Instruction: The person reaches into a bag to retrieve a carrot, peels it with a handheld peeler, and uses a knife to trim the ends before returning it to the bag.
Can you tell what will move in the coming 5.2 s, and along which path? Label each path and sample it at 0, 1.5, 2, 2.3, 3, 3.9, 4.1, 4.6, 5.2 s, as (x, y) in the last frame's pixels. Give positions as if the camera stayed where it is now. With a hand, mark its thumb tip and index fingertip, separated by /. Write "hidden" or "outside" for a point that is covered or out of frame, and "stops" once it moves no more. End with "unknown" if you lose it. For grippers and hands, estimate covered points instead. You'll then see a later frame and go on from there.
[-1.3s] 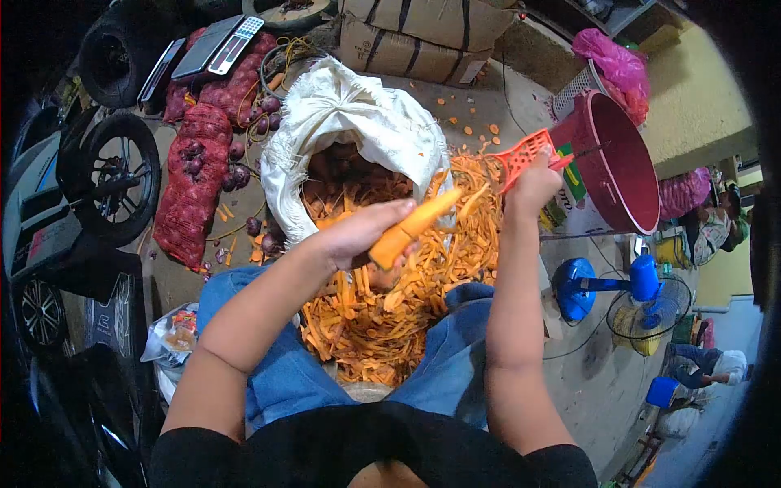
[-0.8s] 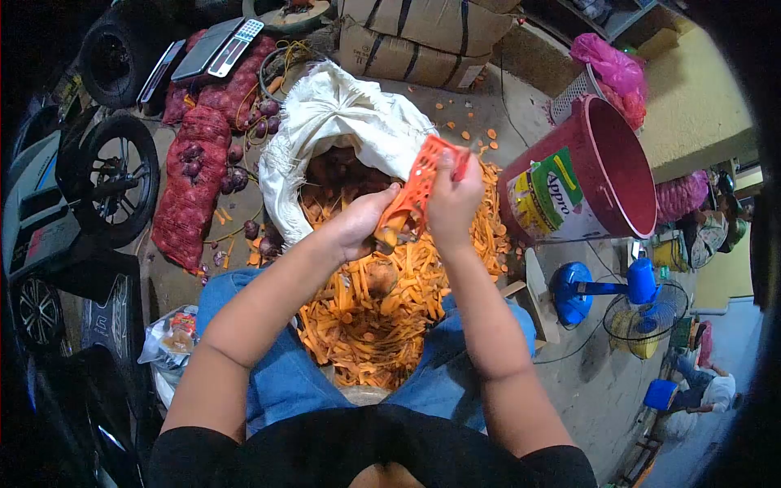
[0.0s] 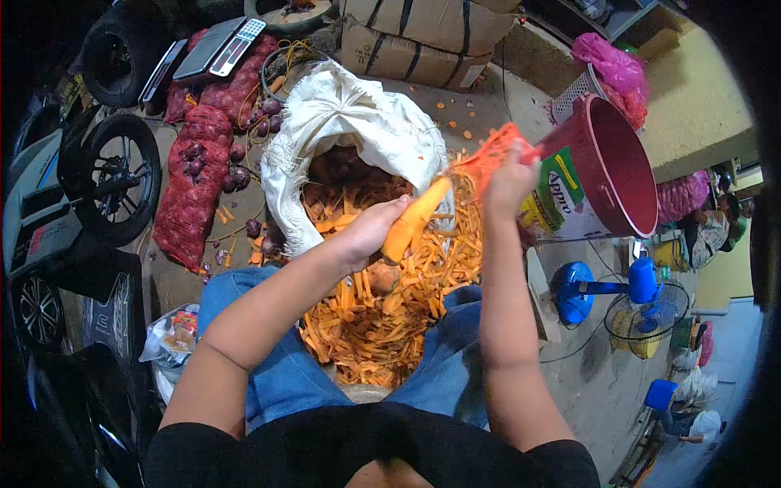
slender carrot: (415, 220) (417, 224) (423, 230) (406, 202) (395, 224) (399, 238) (408, 230) (413, 216) (387, 169)
orange plastic peeler: (484, 160) (518, 161) (518, 158) (485, 157) (417, 182) (436, 181) (438, 178) (490, 157) (428, 216)
red-handled knife: (535, 151) (568, 159) (563, 163) (540, 146) (470, 152) (501, 146) (491, 148) (546, 144) (427, 173)
left hand: (407, 196)/(426, 218) (412, 195)/(427, 222) (416, 203)/(430, 222) (399, 182)/(419, 203) (395, 179)/(421, 187) (412, 196)/(428, 215) (413, 194)/(433, 207) (422, 216)/(430, 212) (383, 186)/(382, 160)
right hand: (515, 139)/(509, 147) (543, 151)/(536, 154) (545, 149)/(539, 151) (517, 137)/(509, 140) (441, 149)/(432, 151) (473, 144)/(467, 151) (466, 146)/(461, 151) (520, 135)/(510, 142) (430, 188)/(436, 183)

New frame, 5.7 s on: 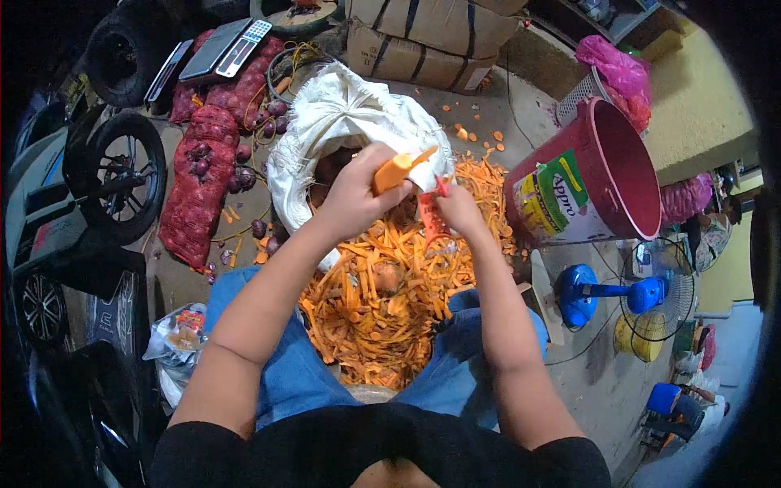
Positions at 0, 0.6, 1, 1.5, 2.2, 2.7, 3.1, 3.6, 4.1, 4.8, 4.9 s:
slender carrot: (389, 174) (397, 177) (405, 190) (382, 171) (393, 169) (398, 183) (410, 237) (626, 170) hidden hidden hidden
orange plastic peeler: (433, 218) (426, 215) (432, 207) (427, 201) (407, 215) (426, 221) (532, 195) (647, 241) (639, 229) (607, 196) (602, 191)
red-handled knife: (439, 184) (451, 153) (461, 156) (439, 166) (412, 178) (441, 186) (568, 175) (630, 224) (615, 225) (582, 198) (578, 195)
left hand: (406, 189)/(402, 176) (401, 186)/(403, 157) (395, 189)/(406, 180) (380, 180)/(378, 158) (393, 187)/(384, 165) (404, 197)/(397, 175) (400, 249)/(400, 232) (637, 181)/(651, 141) (338, 222)/(337, 226) (372, 240)/(380, 228) (376, 241)/(386, 223)
right hand: (436, 195)/(436, 195) (426, 165)/(417, 165) (439, 162)/(432, 163) (432, 176)/(437, 171) (415, 193)/(424, 183) (436, 198)/(439, 201) (557, 167)/(554, 171) (664, 246)/(659, 234) (656, 231)/(648, 216) (622, 188)/(613, 180) (619, 184)/(609, 175)

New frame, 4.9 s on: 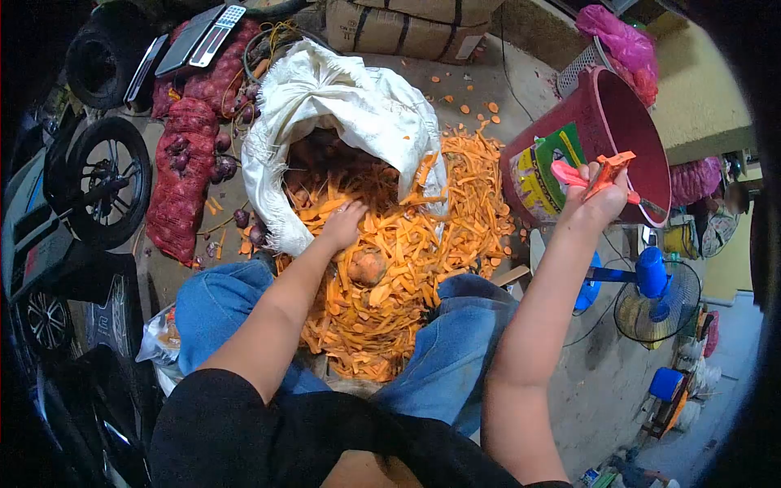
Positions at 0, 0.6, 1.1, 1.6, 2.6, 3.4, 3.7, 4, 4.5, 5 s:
large thick carrot: hidden hidden hidden hidden (302, 186) (353, 220) (378, 190) (350, 200) (381, 245) (351, 226)
orange plastic peeler: (608, 174) (601, 168) (595, 163) (567, 139) (564, 144) (516, 144) (448, 152) (370, 175) (492, 136) (367, 178)
red-handled knife: (578, 178) (583, 180) (580, 176) (560, 155) (562, 158) (559, 146) (503, 121) (417, 135) (533, 131) (405, 143)
white woven sack: (340, 124) (340, 124) (340, 124) (334, 135) (326, 133) stops
left hand: (355, 228)/(365, 207) (336, 204)/(323, 191) (342, 215)/(339, 197) (273, 187)/(266, 184) (305, 182)/(307, 186) (337, 182)/(391, 194) (354, 173)/(384, 176) (347, 163)/(379, 169) (370, 204)/(400, 221) (355, 173)/(387, 189)
right hand: (628, 168)/(617, 156) (621, 163)/(608, 153) (614, 155)/(600, 143) (586, 131)/(568, 122) (586, 133)/(572, 122) (543, 131)/(530, 121) (472, 121)/(460, 129) (390, 128)/(385, 137) (519, 122)/(512, 137) (398, 131)/(400, 139)

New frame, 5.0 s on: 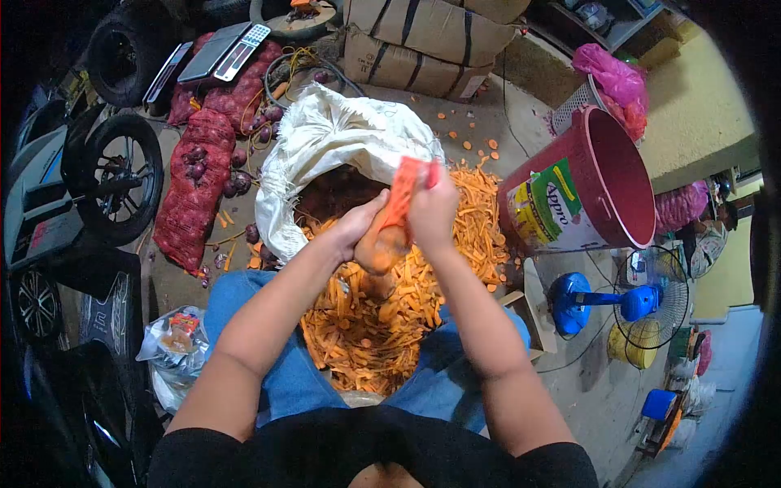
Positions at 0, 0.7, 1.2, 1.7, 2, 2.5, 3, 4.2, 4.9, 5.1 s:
large thick carrot: (382, 239) (385, 243) (374, 239) (388, 230) (379, 236) (398, 272) (377, 234) (378, 244) (384, 233) (375, 244)
orange plastic peeler: (400, 199) (413, 192) (391, 213) (459, 168) (399, 202) (451, 170) (396, 205) (389, 218) (409, 194) (383, 218)
red-handled knife: (433, 172) (448, 171) (430, 173) (504, 153) (434, 168) (491, 151) (439, 161) (427, 179) (457, 163) (417, 179)
left hand: (389, 193)/(413, 210) (389, 193)/(411, 210) (383, 189)/(406, 198) (389, 193)/(411, 213) (380, 189)/(404, 207) (400, 223)/(433, 248) (382, 192)/(406, 202) (385, 199)/(404, 203) (385, 193)/(407, 206) (378, 194)/(397, 200)
right hand: (429, 161)/(428, 168) (435, 162)/(435, 166) (412, 173)/(412, 180) (482, 147)/(477, 152) (423, 172)/(427, 171) (477, 148)/(473, 158) (409, 161)/(407, 169) (407, 176)/(407, 185) (437, 155)/(432, 166) (401, 175)/(402, 186)

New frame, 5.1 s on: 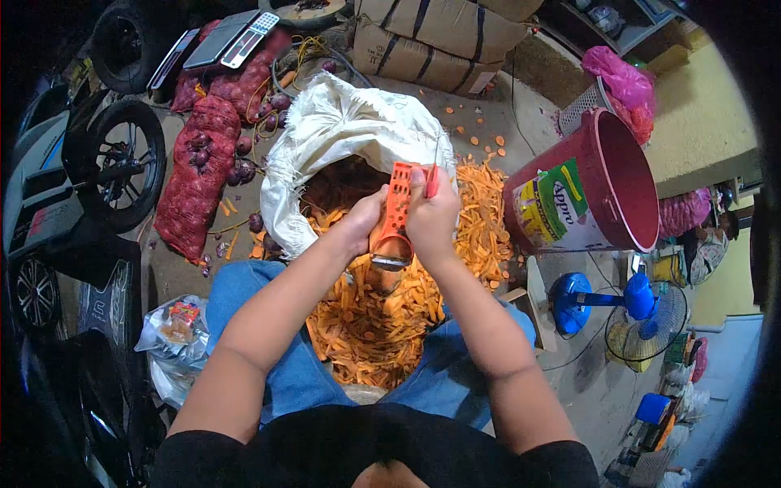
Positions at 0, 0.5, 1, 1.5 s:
large thick carrot: (386, 235) (402, 234) (417, 256) (387, 225)
orange plastic peeler: (398, 210) (476, 163) (467, 167) (404, 201)
red-handled knife: (433, 172) (526, 148) (503, 155) (449, 159)
left hand: (391, 186)/(410, 193) (403, 193)/(425, 211) (426, 229)/(439, 232) (392, 186)/(414, 193)
right hand: (418, 167)/(417, 178) (503, 140)/(492, 149) (495, 145)/(492, 151) (424, 160)/(420, 167)

